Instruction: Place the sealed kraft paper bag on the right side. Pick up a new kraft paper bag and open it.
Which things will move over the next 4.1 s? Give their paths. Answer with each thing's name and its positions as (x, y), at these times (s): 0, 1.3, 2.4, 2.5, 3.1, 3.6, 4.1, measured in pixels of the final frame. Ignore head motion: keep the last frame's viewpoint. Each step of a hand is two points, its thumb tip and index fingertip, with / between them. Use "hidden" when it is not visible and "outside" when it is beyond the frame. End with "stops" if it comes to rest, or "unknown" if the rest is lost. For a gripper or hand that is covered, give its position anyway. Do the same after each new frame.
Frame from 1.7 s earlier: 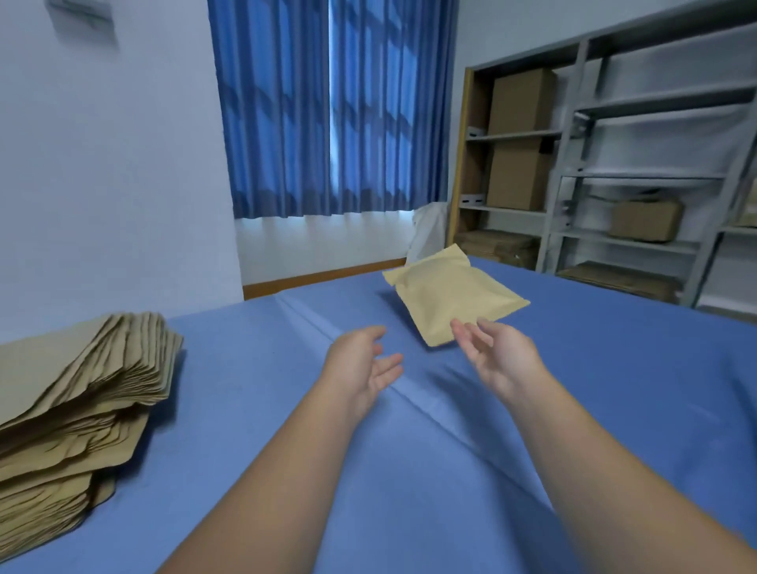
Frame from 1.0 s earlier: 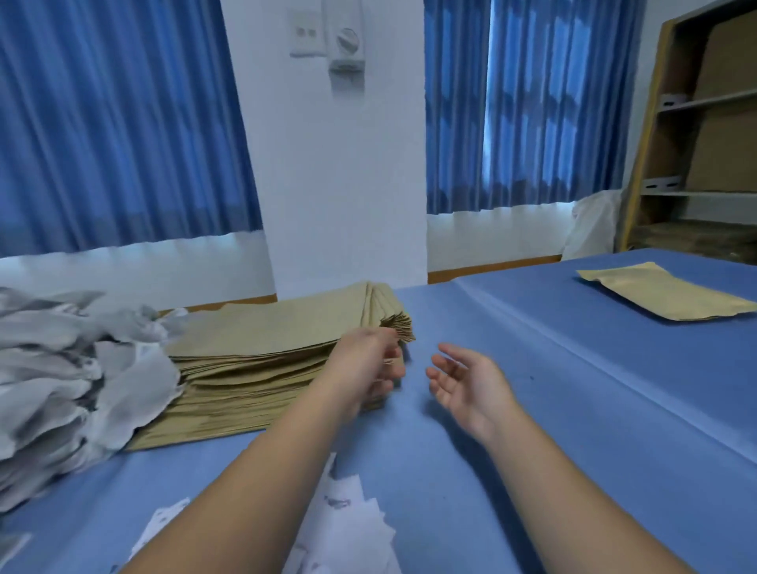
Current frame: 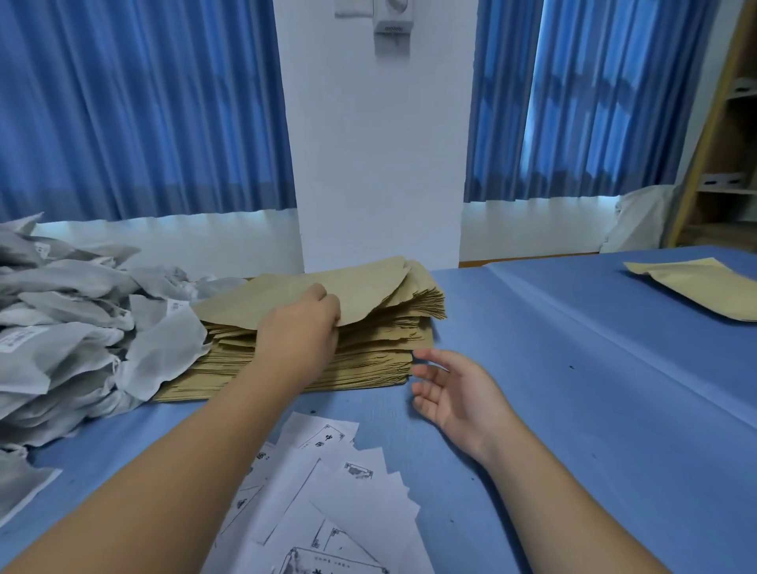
kraft paper zip bag: (305, 296) (298, 326) (308, 329) (331, 316) (232, 437) (264, 484) (164, 547)
left hand: (328, 319)/(330, 312) (311, 391)/(314, 403) (342, 405)/(357, 391) (361, 412)/(382, 390) (335, 436)/(323, 443) (423, 439)/(403, 458) (347, 510)/(320, 551)
right hand: (422, 351)/(407, 354) (316, 381)/(319, 397) (361, 374)/(352, 332) (389, 369)/(375, 315) (323, 449)/(305, 474) (407, 475)/(374, 480) (345, 513)/(333, 532)

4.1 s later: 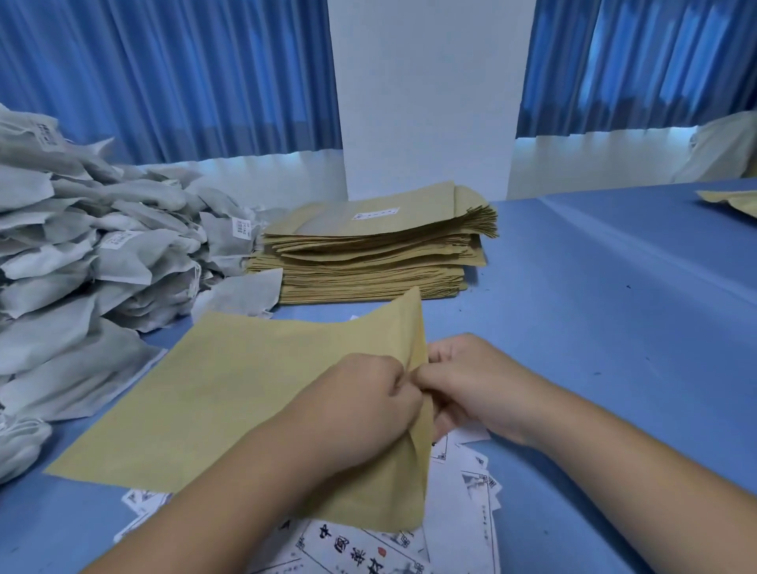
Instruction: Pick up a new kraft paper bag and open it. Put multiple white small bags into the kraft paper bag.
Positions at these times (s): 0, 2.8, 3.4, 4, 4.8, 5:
kraft paper zip bag: (260, 402) (293, 284) (273, 258) (312, 222) (334, 244) (337, 244)
left hand: (413, 380)/(392, 407) (157, 269)/(180, 255) (136, 276)/(147, 233) (263, 308)/(278, 284) (152, 261)/(130, 227) (156, 249)/(146, 236)
right hand: (410, 384)/(402, 394) (403, 246)/(407, 249) (411, 253)/(444, 222) (199, 319)/(233, 229) (285, 234)/(289, 238) (291, 233)/(292, 236)

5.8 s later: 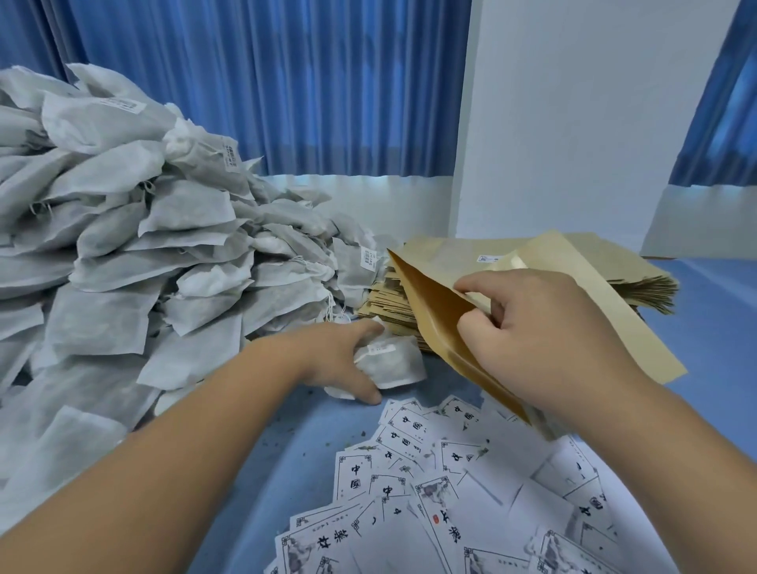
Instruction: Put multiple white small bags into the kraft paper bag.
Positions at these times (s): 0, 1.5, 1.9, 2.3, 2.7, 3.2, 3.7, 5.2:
kraft paper zip bag: (538, 325) (553, 347) (542, 362) (536, 364) (529, 362) (532, 355) (529, 360) (534, 368)
small white drawstring sachet: (384, 363) (482, 381) (483, 375) (459, 382) (455, 389) (473, 385) (478, 384) hidden
small white drawstring sachet: (213, 416) (213, 416) (213, 416) (213, 416) (246, 379) (351, 423) (372, 439) hidden
left hand: (376, 398)/(380, 327) (507, 415)/(477, 370) (446, 345)/(437, 333) (375, 349)/(384, 337) (226, 388)/(219, 361) (337, 427)/(333, 404) (349, 446)/(335, 422) (462, 370)/(467, 370)
right hand: (478, 309)/(462, 300) (474, 330)/(463, 320) (468, 317)/(438, 324) (461, 323)/(432, 335) (463, 330)/(427, 340) (466, 320)/(437, 329) (481, 323)/(451, 331) (469, 307)/(438, 315)

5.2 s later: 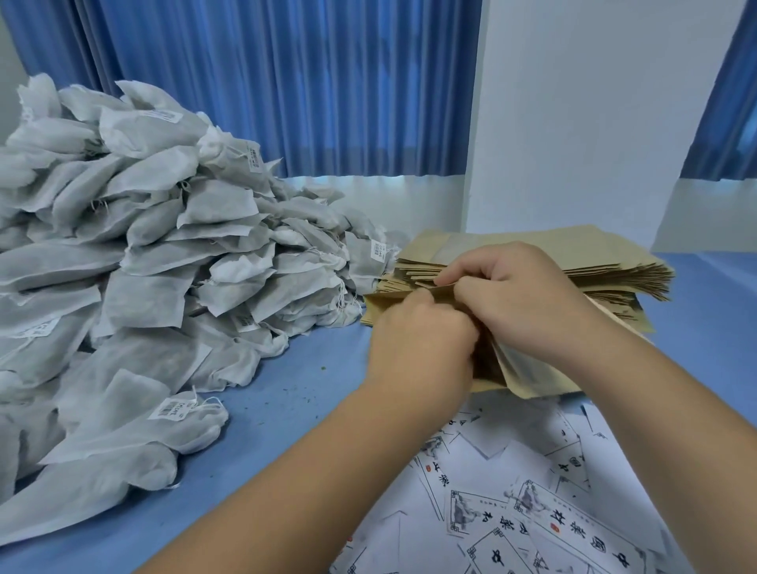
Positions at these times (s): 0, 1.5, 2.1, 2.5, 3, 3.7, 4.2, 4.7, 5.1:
kraft paper zip bag: (515, 337) (506, 316) (508, 323) (524, 319) (517, 329) (510, 331) (504, 326) stops
small white drawstring sachet: (296, 292) (346, 362) (386, 329) (469, 342) (481, 358) (466, 342) stops
left hand: (453, 341)/(458, 342) (329, 380)/(317, 375) (357, 355)/(375, 302) (431, 336)/(447, 327) (459, 343)/(464, 333) (437, 326)/(474, 316) (524, 464)/(498, 426) (510, 450)/(504, 417) (504, 444)/(485, 427)
right hand: (459, 285)/(431, 292) (470, 281)/(438, 281) (476, 274)/(445, 276) (471, 275)/(440, 274) (468, 274)/(436, 275) (471, 269)/(436, 269) (482, 270)/(449, 271) (480, 274)/(446, 276) (477, 275)/(445, 280)

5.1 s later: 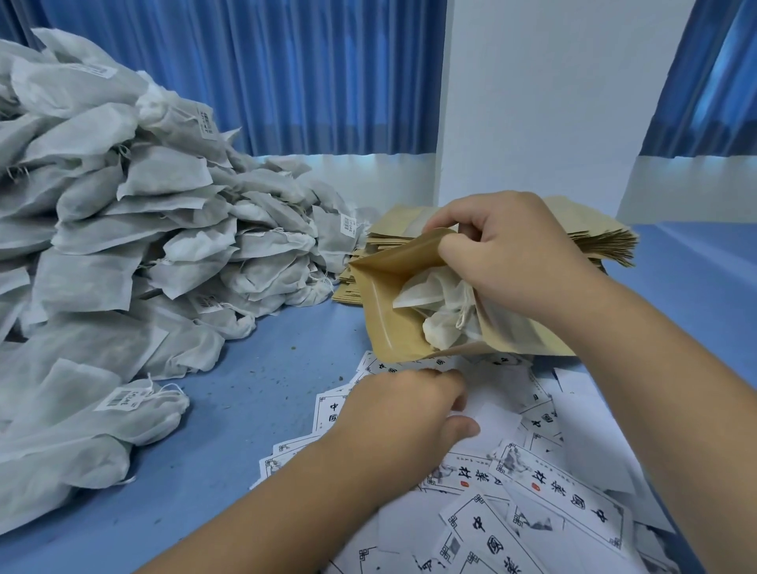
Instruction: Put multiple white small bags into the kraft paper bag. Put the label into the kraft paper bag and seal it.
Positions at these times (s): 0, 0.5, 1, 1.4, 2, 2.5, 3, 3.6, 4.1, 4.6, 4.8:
kraft paper zip bag: (475, 296) (476, 291) (483, 294) (472, 302) (471, 308) (484, 308) (490, 316) (500, 364) stops
small white drawstring sachet: (439, 305) (444, 299) (450, 298) (442, 303) (437, 308) (450, 313) (442, 319) (491, 433) hidden hidden hidden
white printed paper label: (471, 396) (438, 407) (366, 310) (433, 349) (440, 354) (438, 352) (421, 351) hidden hidden hidden hidden
left hand: (479, 411)/(460, 395) (412, 408)/(420, 401) (332, 308)/(354, 304) (413, 344)/(432, 337) (413, 349)/(426, 349) (405, 329)/(413, 340) (421, 306)/(410, 294) (439, 396)/(491, 358) (488, 448)/(456, 437) (528, 419)/(497, 387) (449, 400)/(468, 400)
right hand: (449, 240)/(416, 245) (461, 232)/(423, 234) (465, 234)/(429, 237) (444, 250)/(414, 256) (443, 251)/(410, 256) (444, 250)/(409, 257) (439, 258)/(405, 263) (534, 473)/(507, 410) (525, 479)/(486, 439) (543, 418)/(509, 424) (547, 414)/(522, 435)

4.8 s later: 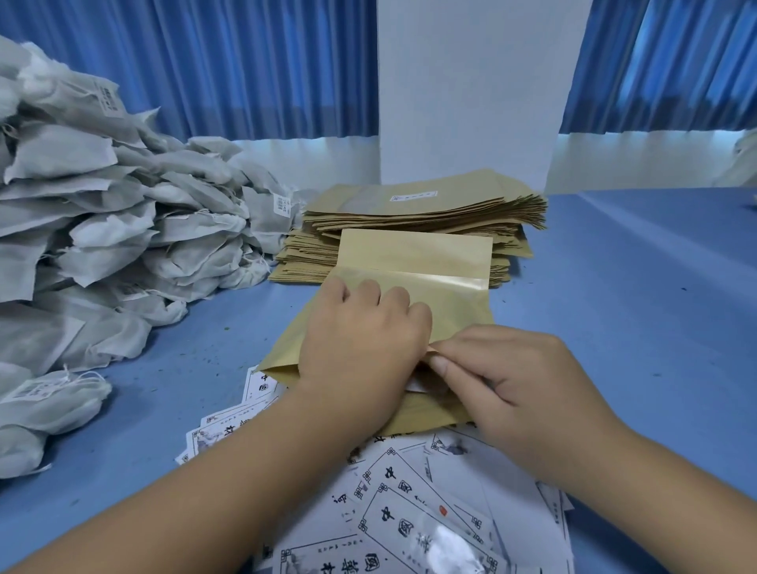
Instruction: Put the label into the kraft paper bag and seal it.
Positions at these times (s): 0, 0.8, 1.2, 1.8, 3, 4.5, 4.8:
kraft paper zip bag: (405, 320) (394, 324) (403, 305) (415, 297) (409, 325) stops
left hand: (368, 356)/(381, 352) (394, 426)/(385, 430) (342, 389)/(347, 376) (359, 370)/(355, 354) (319, 367)/(316, 352) (388, 392)/(368, 408) (395, 398)/(381, 395)
right hand: (439, 353)/(426, 377) (433, 413)/(431, 426) (457, 358)/(461, 383) (476, 335)/(478, 343) (503, 356)/(493, 366) (486, 409)/(474, 423) (486, 407)/(475, 416)

